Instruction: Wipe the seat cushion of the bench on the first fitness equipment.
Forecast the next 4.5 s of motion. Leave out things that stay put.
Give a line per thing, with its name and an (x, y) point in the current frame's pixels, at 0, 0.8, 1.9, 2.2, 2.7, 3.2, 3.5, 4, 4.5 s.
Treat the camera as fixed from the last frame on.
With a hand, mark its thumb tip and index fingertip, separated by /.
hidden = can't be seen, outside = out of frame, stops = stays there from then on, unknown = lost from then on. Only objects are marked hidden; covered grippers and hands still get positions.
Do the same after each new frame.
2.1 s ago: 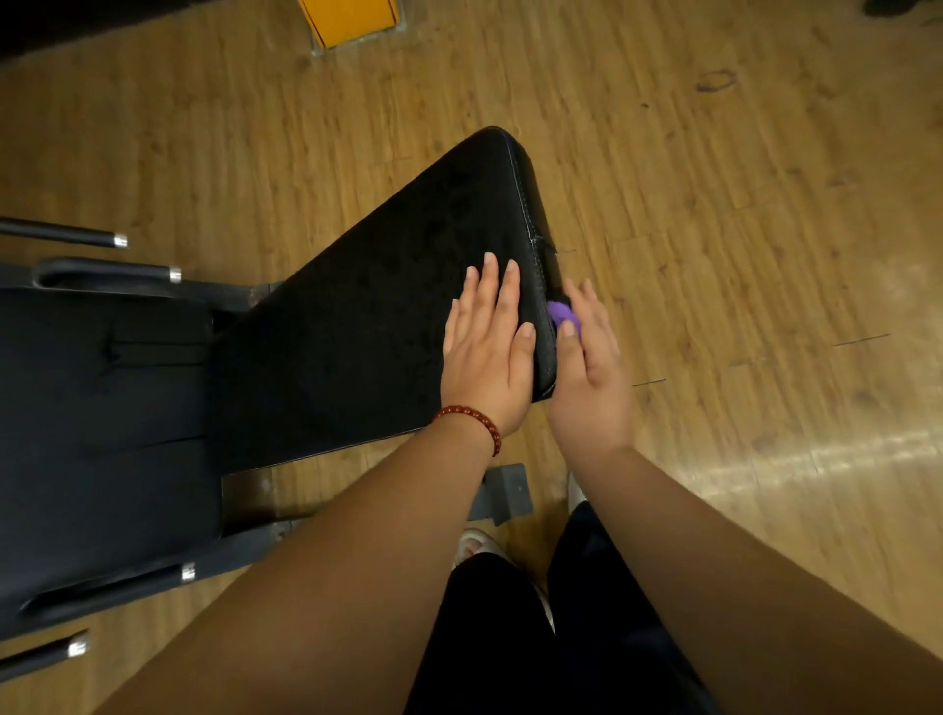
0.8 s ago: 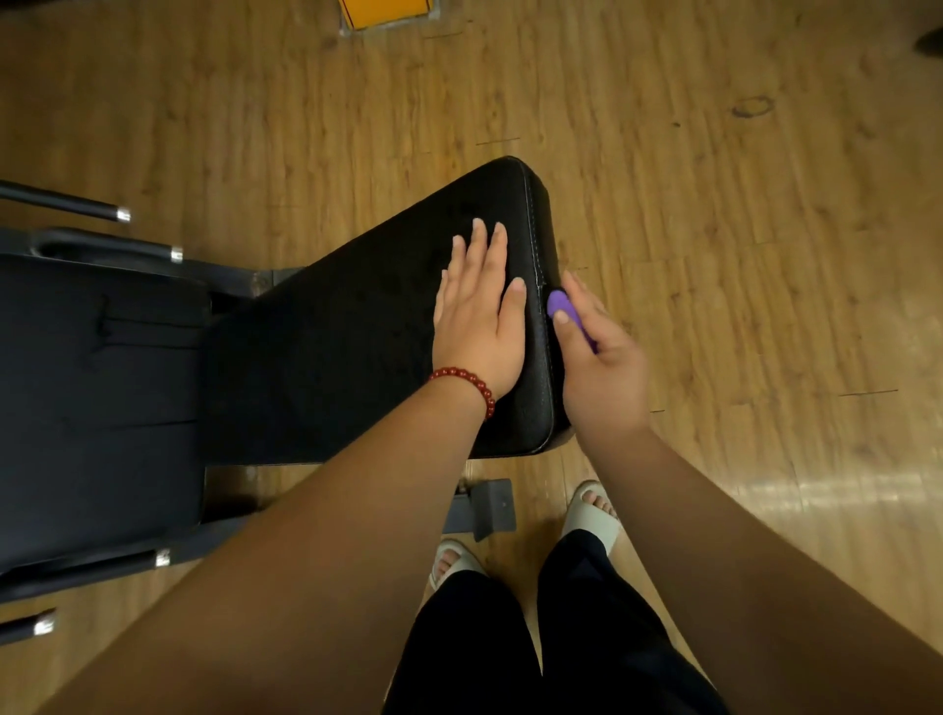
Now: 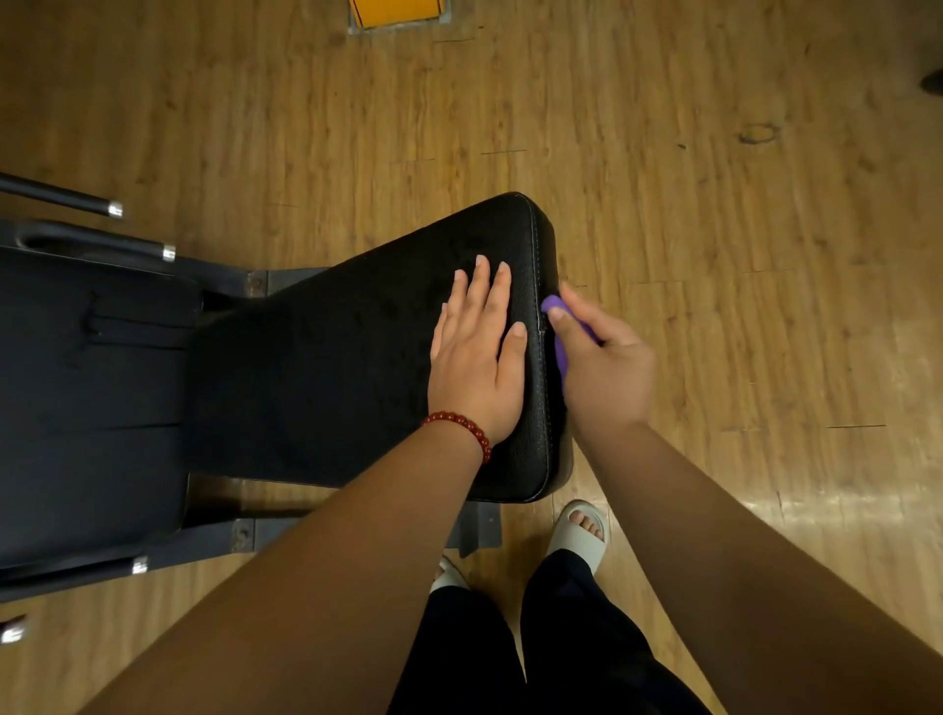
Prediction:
purple and black cleaning cloth: (560, 321) (562, 329) (555, 233) (555, 244) (540, 191) (539, 201) (548, 205) (538, 204) (526, 193)
left hand: (513, 320)/(501, 260) (520, 287)/(498, 239) (513, 240)/(482, 196) (512, 241)/(483, 194) (511, 237)/(475, 191) (516, 233)/(470, 195) (511, 236)/(460, 197) (465, 204)/(414, 216) (469, 199)/(420, 209)
right hand: (549, 311)/(560, 280) (549, 308)/(558, 275) (547, 218)/(546, 197) (548, 215)/(545, 193) (526, 181)/(514, 167) (512, 175)/(495, 172) (520, 176)/(508, 159) (500, 183)/(483, 175) (481, 186)/(468, 172)

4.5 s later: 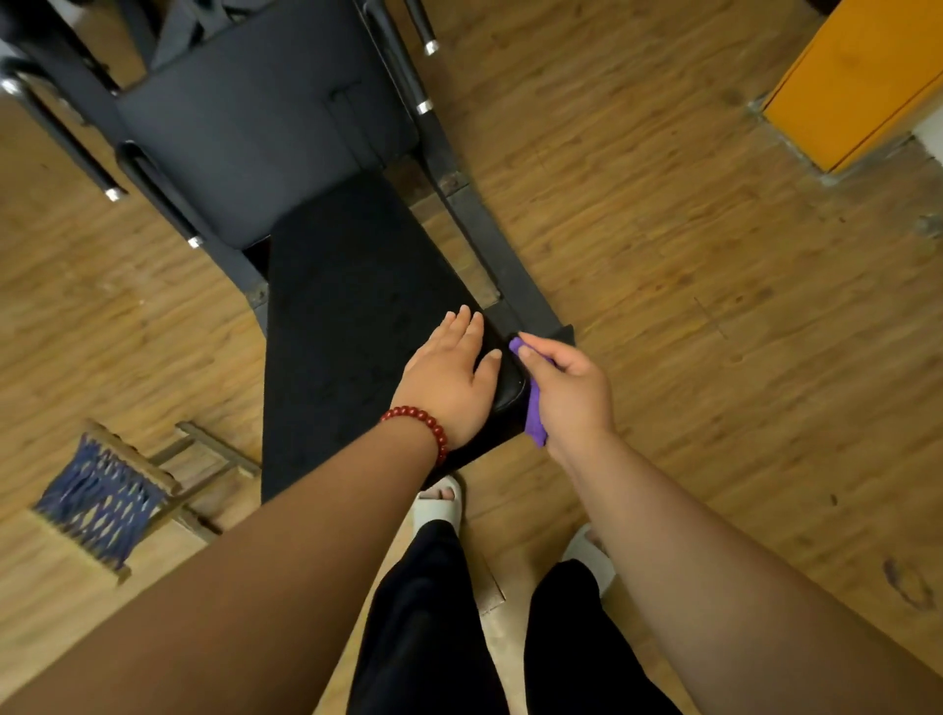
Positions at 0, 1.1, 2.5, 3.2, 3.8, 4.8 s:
purple and black cleaning cloth: (532, 392) (521, 361) (533, 359) (538, 359) (532, 336) (535, 361)
left hand: (494, 346)/(477, 306) (484, 329)/(457, 295) (475, 329)/(454, 293) stops
right hand: (520, 348)/(515, 332) (510, 325)/(503, 309) (522, 351)/(506, 319) (533, 372)/(515, 349) (519, 338)/(516, 310) (521, 357)/(517, 322)

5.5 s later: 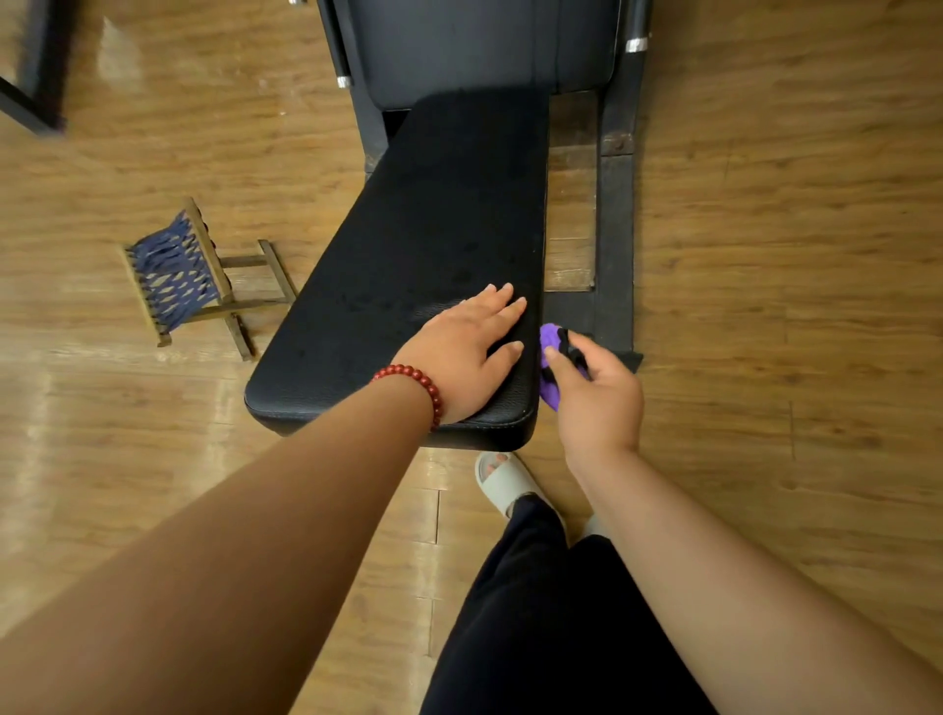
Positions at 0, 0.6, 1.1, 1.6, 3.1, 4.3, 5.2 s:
purple and black cleaning cloth: (554, 361) (555, 379) (555, 357) (554, 349) (552, 309) (553, 291) (554, 264)
left hand: (518, 336)/(523, 287) (519, 301)/(518, 266) (524, 305)/(522, 261) (525, 304)/(523, 260) (529, 271)/(523, 231) (527, 267)/(523, 229) (529, 236)/(520, 203)
right hand: (546, 350)/(553, 326) (546, 360)/(556, 345) (546, 341)/(553, 327) (543, 335)/(547, 314) (546, 300)/(550, 276) (547, 278)/(548, 256) (546, 251)/(550, 233)

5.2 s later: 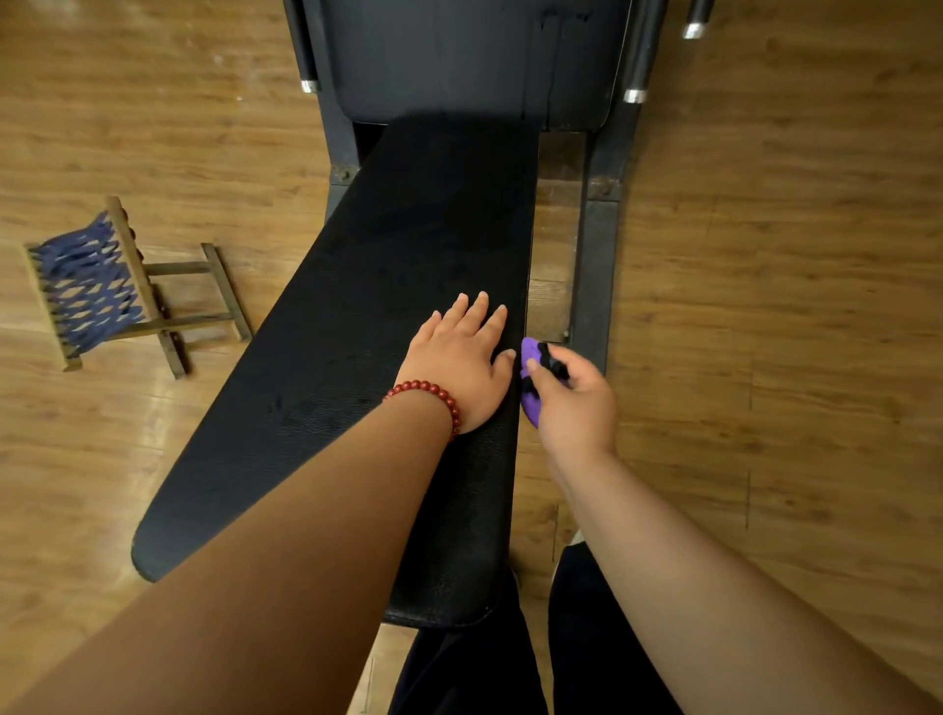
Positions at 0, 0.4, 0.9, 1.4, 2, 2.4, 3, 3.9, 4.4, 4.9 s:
purple and black cleaning cloth: (535, 376) (536, 349) (536, 360) (538, 354) (536, 366) (537, 340) (539, 332) (539, 311) (538, 308) (540, 285)
left hand: (509, 343)/(502, 296) (509, 342)/(501, 294) (509, 341)/(500, 293) (510, 340)/(501, 292) (510, 335)/(499, 292) (509, 304)/(498, 263) (510, 304)/(500, 262) (513, 281)/(503, 252) (518, 273)/(507, 237) (520, 262)/(510, 227)
right hand: (527, 360)/(533, 337) (531, 337)/(534, 318) (530, 344)/(536, 333) (528, 339)/(533, 327) (530, 349)/(535, 337) (532, 326)/(536, 313) (533, 317)/(539, 305) (534, 298)/(544, 283) (533, 293)/(543, 275) (535, 272)/(544, 254)

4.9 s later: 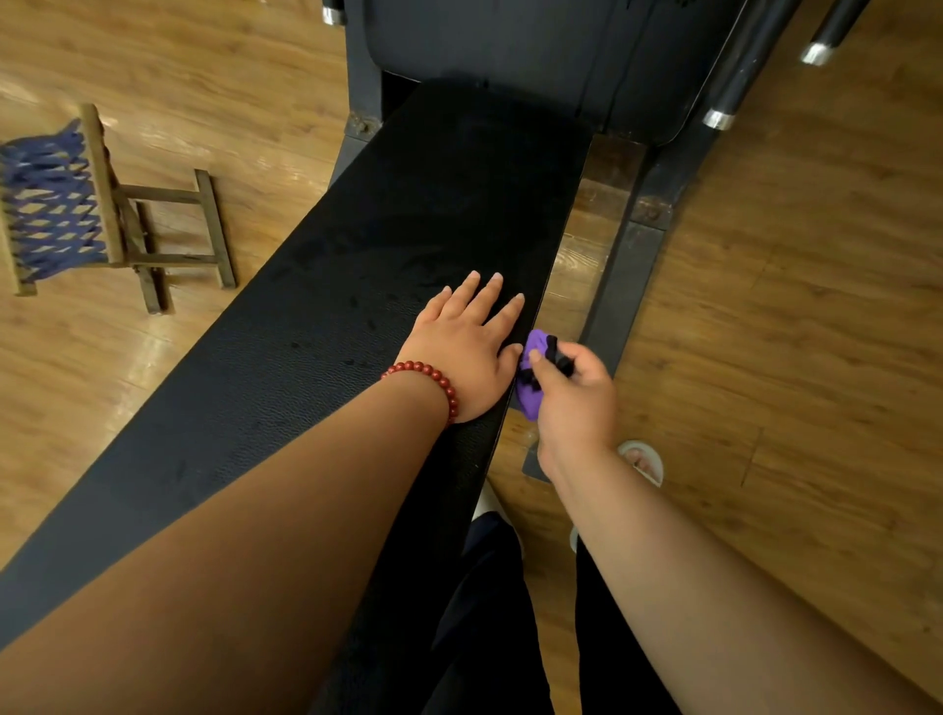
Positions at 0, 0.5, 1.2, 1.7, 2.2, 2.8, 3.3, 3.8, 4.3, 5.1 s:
purple and black cleaning cloth: (536, 370) (543, 351) (556, 302) (554, 311) (560, 286) (565, 276) (572, 249) (577, 231) (580, 228) (585, 205)
left hand: (519, 336)/(519, 282) (520, 335)/(522, 280) (522, 331)/(519, 279) (530, 306)/(530, 254) (537, 283)/(531, 233) (551, 246)/(546, 202) (549, 245)/(549, 203) (551, 240)/(552, 203) (553, 241)/(552, 206) (564, 218)/(561, 183)
right hand: (535, 349)/(549, 337) (540, 329)/(549, 319) (556, 285)/(564, 272) (549, 292)/(559, 282) (555, 267)/(567, 257) (559, 260)/(569, 248) (567, 233)/(577, 223) (577, 215)/(584, 202) (579, 214)/(583, 206) (587, 196)/(585, 186)

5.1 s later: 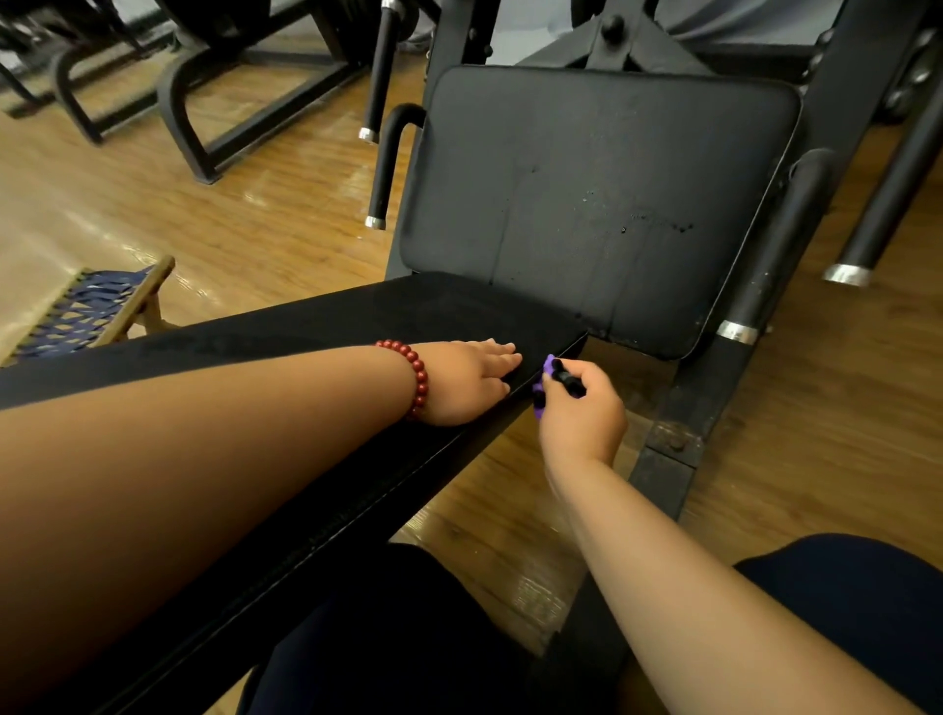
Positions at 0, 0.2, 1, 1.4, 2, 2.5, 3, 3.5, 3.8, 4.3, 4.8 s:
purple and black cleaning cloth: (554, 380) (557, 373) (556, 379) (557, 378) (568, 370) (577, 360) (581, 356) (586, 352) (600, 338) (587, 359) (626, 323)
left hand: (510, 379)/(521, 347) (517, 383)/(523, 348) (530, 392)/(537, 341) (529, 394)/(537, 343) (544, 376)/(548, 337) (552, 363)/(558, 328) (552, 362)/(559, 328) (561, 358)/(565, 325) (561, 356)/(567, 324) (561, 354)/(566, 321) (545, 317)/(536, 297)
right hand: (556, 370)/(553, 357) (556, 366)/(554, 350) (550, 374)/(548, 353) (553, 376)/(555, 354) (563, 366)/(561, 350) (572, 361)/(572, 341) (580, 358)/(578, 338) (584, 352)/(583, 335) (596, 338)/(598, 322) (588, 353)/(588, 335) (626, 324)/(608, 303)

